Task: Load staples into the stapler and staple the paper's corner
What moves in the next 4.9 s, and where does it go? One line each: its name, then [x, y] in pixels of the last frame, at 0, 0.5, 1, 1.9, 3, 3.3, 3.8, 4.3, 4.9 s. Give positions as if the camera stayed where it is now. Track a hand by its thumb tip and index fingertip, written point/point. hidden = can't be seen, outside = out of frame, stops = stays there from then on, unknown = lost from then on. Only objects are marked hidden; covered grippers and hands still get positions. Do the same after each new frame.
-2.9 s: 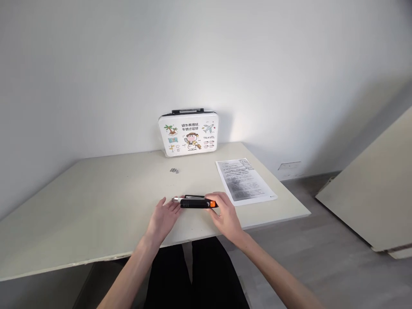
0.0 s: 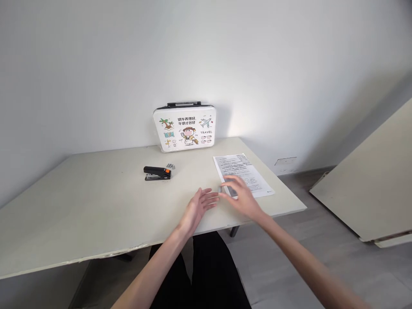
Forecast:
black stapler with orange button: [157, 173] [157, 173] [157, 173] [157, 173] [157, 173] [157, 175] [179, 177] [220, 192] [220, 192]
printed paper sheets: [241, 174] [241, 174] [236, 179] [240, 177] [165, 222] [158, 222] [153, 220] [151, 212] [151, 211]
short silver staple strip: [221, 189] [245, 178] [261, 171] stops
left hand: [202, 189]/[211, 189] [158, 207]/[159, 204] [156, 212]/[162, 212] [167, 187]/[168, 180] [149, 211]/[151, 197] [141, 211]/[141, 199] [138, 208]/[138, 198] [153, 196]/[155, 191] [210, 196]/[208, 194]
right hand: [223, 192]/[221, 187] [262, 172]/[262, 169] [232, 181]/[231, 174] [228, 186]/[225, 178] [169, 201]/[167, 194] [170, 181]/[168, 174] [181, 180]/[183, 176] [225, 193]/[224, 190] [232, 183]/[226, 185]

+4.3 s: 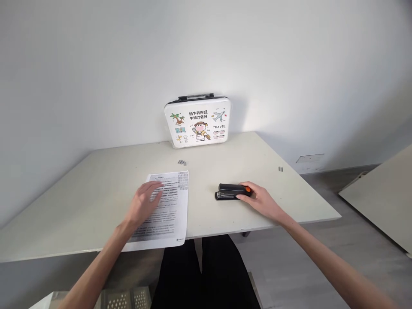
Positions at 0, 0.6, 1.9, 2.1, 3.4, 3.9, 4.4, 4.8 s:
silver staple strip: [185, 163] [185, 163] [197, 160] [203, 167] [208, 188] [209, 191] [211, 191] hidden
left hand: [163, 192]/[166, 186] [222, 194]/[220, 192] [197, 161]/[193, 164] [205, 168]/[201, 169] [211, 190]/[210, 189] [211, 191]/[210, 192] [214, 194]/[212, 192] [209, 204]/[210, 200]
right hand: [239, 193]/[237, 189] [248, 182]/[240, 183] [246, 181]/[239, 183] [246, 181]/[239, 183] [246, 183]/[239, 185] [246, 183]/[240, 185] [247, 183]/[240, 185] [240, 192]/[238, 187]

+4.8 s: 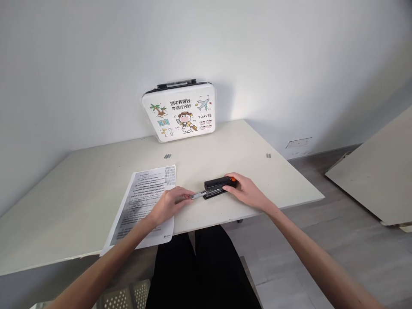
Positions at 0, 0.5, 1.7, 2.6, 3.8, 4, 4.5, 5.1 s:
black stapler with orange button: [219, 186] [219, 190] [218, 194] [216, 193] [215, 196] stops
printed paper sheets: [144, 206] [144, 206] [163, 219] [173, 232] [190, 222] stops
left hand: [193, 200]/[195, 196] [212, 204]/[209, 189] [169, 255]/[179, 227] [192, 224]/[194, 198] [213, 207]/[210, 184] stops
right hand: [224, 185]/[223, 180] [224, 190]/[222, 186] [221, 196]/[221, 190] [214, 176]/[213, 178] [194, 179]/[195, 180] stops

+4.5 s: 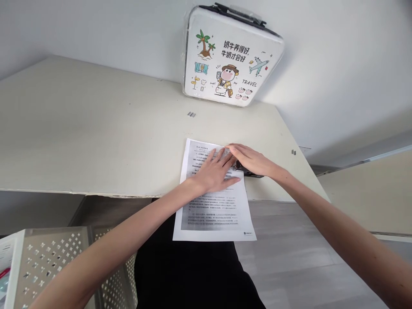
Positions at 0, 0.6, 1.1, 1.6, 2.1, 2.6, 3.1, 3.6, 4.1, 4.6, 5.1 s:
black stapler with orange button: [247, 171] [247, 171] [247, 170] [254, 166] [252, 169] [270, 167] [304, 165] [292, 170] [258, 169] [214, 157] [213, 158]
printed paper sheets: [213, 188] [213, 188] [213, 189] [213, 190] [200, 190] [210, 186] [261, 152] [271, 151] stops
right hand: [232, 147]/[224, 149] [231, 147]/[224, 150] [231, 148]/[224, 150] [229, 151]/[223, 147] [256, 174]/[255, 166] [273, 171]/[272, 166] [311, 171]/[302, 163] [299, 176]/[292, 168] [264, 173]/[260, 166] [224, 157]/[218, 153] [232, 154]/[220, 153]

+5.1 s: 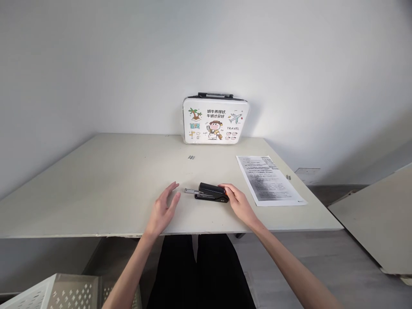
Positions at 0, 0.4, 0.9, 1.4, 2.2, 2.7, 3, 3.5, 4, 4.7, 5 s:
black stapler with orange button: [212, 192] [214, 193] [208, 208] [222, 199] [185, 169] [182, 159] stops
silver staple strip: hidden hidden hidden hidden [164, 201] [174, 201] [209, 193] [295, 179] stops
left hand: [180, 193]/[178, 184] [177, 190]/[178, 185] [184, 194]/[193, 193] unknown
right hand: [226, 187]/[218, 188] [218, 199]/[218, 193] [219, 217]/[206, 218] [231, 208]/[229, 201] [186, 171]/[190, 168] [176, 200]/[179, 191] [214, 195]/[214, 194] [296, 179]/[298, 182] [288, 191]/[286, 186] [265, 194]/[265, 190] [264, 193]/[265, 186]

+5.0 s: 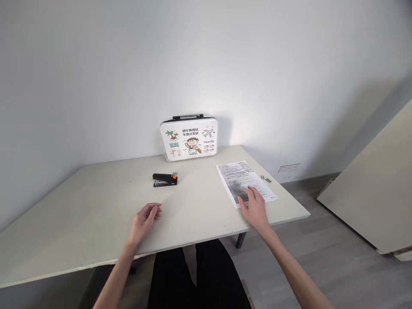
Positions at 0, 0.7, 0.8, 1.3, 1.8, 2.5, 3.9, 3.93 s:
printed paper sheets: [245, 183] [245, 183] [244, 181] [237, 185] [200, 222] [162, 226] stops
left hand: [159, 206]/[161, 207] [158, 205]/[161, 208] [159, 205]/[161, 208] [161, 206]/[163, 208] [171, 215]/[172, 206] [150, 218]/[154, 208] [145, 195]/[148, 196] [145, 195]/[148, 196]
right hand: [240, 198]/[242, 191] [232, 201]/[239, 190] [232, 201]/[239, 191] [227, 208]/[229, 201] [212, 226]/[207, 214] [217, 201]/[215, 203] stops

